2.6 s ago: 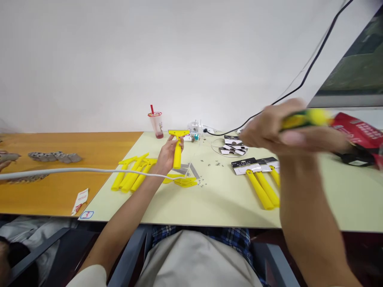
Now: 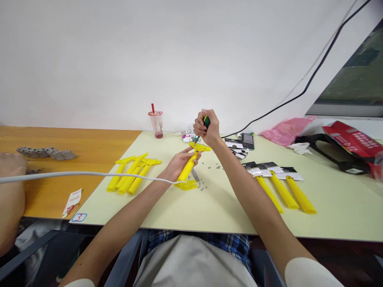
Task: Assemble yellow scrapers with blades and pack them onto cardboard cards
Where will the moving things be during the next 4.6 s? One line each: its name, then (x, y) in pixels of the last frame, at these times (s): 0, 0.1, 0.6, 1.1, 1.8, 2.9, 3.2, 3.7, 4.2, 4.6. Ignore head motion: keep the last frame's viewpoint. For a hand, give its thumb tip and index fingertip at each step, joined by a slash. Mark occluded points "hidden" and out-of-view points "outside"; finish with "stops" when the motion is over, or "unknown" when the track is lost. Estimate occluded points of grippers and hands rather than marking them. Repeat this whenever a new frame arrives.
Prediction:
green and yellow screwdriver: (203, 128) (203, 127) (205, 126) (207, 126) (207, 129) (206, 124) (207, 125) (199, 124) (195, 123) (198, 121)
right hand: (203, 104)/(207, 122) (202, 105)/(207, 122) (204, 105)/(208, 121) (211, 105)/(211, 119) (209, 116)/(211, 123) (210, 100)/(210, 117) (211, 102)/(211, 118) (194, 114)/(202, 115) (187, 123)/(196, 115) (189, 118)/(201, 114)

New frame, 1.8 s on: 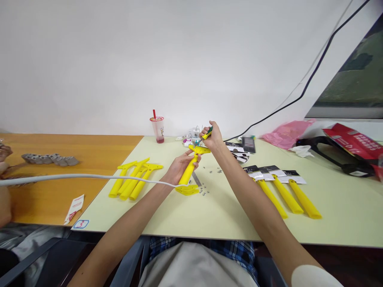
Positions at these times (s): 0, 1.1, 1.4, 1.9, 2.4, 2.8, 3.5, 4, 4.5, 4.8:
green and yellow screwdriver: (207, 134) (206, 129) (207, 129) (200, 129) (196, 128) (198, 126) (192, 131) stops
left hand: (195, 157)/(195, 145) (194, 157)/(196, 145) (194, 157)/(195, 145) (194, 158)/(195, 147) (194, 158)/(194, 146) (193, 157)/(193, 146) (194, 159)/(191, 152) (193, 159)/(190, 152) stops
right hand: (209, 120)/(212, 127) (209, 106)/(210, 122) (211, 108)/(211, 123) (194, 119)/(202, 120) (188, 128)/(197, 121) (190, 123)/(201, 119) (190, 131)/(185, 119) (190, 134)/(184, 121) (188, 136)/(185, 126) (188, 137)/(185, 127)

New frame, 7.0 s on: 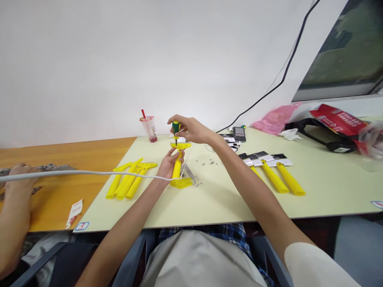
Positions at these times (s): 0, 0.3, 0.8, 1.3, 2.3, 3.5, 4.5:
green and yellow screwdriver: (176, 132) (181, 127) (201, 133) (197, 140) (198, 138) (194, 129) (192, 128)
right hand: (178, 135)/(170, 126) (180, 133)/(177, 124) (197, 134)/(195, 128) (196, 143)/(193, 138) (197, 142)/(194, 136) (192, 131)/(192, 125) (188, 130)/(190, 124)

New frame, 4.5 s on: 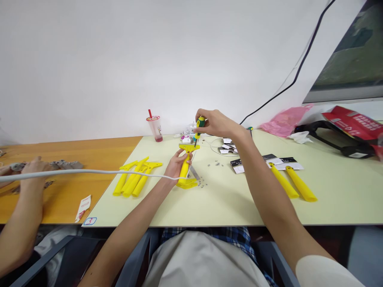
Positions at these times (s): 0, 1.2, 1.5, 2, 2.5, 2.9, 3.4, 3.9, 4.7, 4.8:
green and yellow screwdriver: (199, 128) (192, 128) stops
right hand: (195, 131)/(198, 124) (189, 133)/(189, 125) (190, 134)/(187, 127) (188, 134)/(187, 126) (190, 133)/(190, 126) (189, 134)/(188, 127) (189, 134)/(187, 126) (188, 133)/(186, 123) (189, 132)/(187, 125) (188, 133)/(186, 126)

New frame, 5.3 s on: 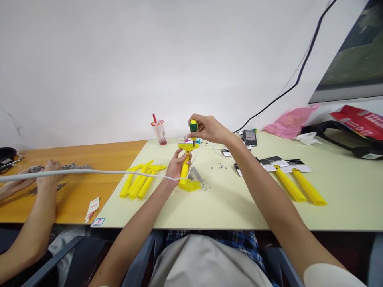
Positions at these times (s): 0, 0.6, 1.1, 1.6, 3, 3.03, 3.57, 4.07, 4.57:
yellow scraper with blade: (186, 160) (182, 155) (182, 154) (178, 155) (174, 149) (174, 149) (176, 148) (179, 148) (181, 97)
green and yellow screwdriver: (194, 130) (192, 124) (191, 123) (195, 111) (182, 141) (182, 141) (241, 137) (239, 135) (237, 115)
folding cardboard packaging card: hidden hidden hidden hidden (233, 141) (233, 141) (234, 141) (233, 140) (220, 118)
left hand: (188, 155)/(182, 148) (184, 152)/(178, 143) (183, 151)/(176, 141) (181, 150)/(172, 144) (180, 149)/(173, 144) (180, 148)/(174, 144) (175, 151)/(169, 140) (183, 147)/(178, 138) (185, 88)/(184, 84)
right hand: (187, 136)/(192, 128) (184, 130)/(185, 123) (183, 127)/(182, 120) (182, 114)/(183, 103) (166, 144)/(173, 142) (166, 143)/(174, 141) (239, 144)/(239, 141) (236, 144)/(236, 136) (229, 124)/(234, 125)

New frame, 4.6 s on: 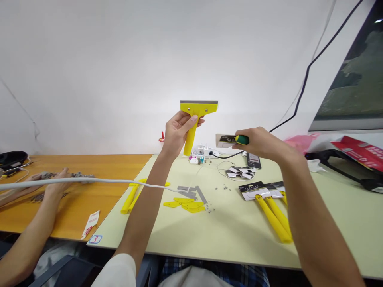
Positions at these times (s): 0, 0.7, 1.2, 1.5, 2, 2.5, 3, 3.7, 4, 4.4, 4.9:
yellow scraper with blade: (194, 122) (165, 107) (188, 127) (186, 129) (192, 132) (197, 136) (200, 137) (204, 146) (200, 148) (202, 143) (204, 142)
green and yellow screwdriver: (242, 140) (205, 151) (208, 150) (210, 150) (209, 148) (214, 140) (211, 148) (213, 145) (214, 144) (217, 141) (218, 141)
folding cardboard packaging card: (226, 141) (194, 141) (197, 149) (199, 150) (194, 138) (196, 130) (202, 131) (203, 148) (196, 151) (198, 144) (204, 145)
left hand: (199, 116)/(197, 112) (167, 107)/(159, 102) (191, 122)/(183, 126) (186, 123)/(184, 128) (191, 127)/(188, 131) (198, 131)/(191, 137) (201, 131)/(198, 127) (201, 130)/(201, 124) (201, 126)/(204, 133) (185, 118)/(198, 125) (214, 152)/(210, 127)
right hand: (235, 147)/(239, 148) (210, 150)/(201, 149) (213, 150)/(205, 150) (217, 151)/(206, 151) (208, 146)/(201, 145) (206, 135)/(209, 120) (195, 151)/(199, 150) (208, 149)/(207, 148) (207, 147)/(205, 143) (209, 143)/(211, 139) (212, 143)/(215, 140)

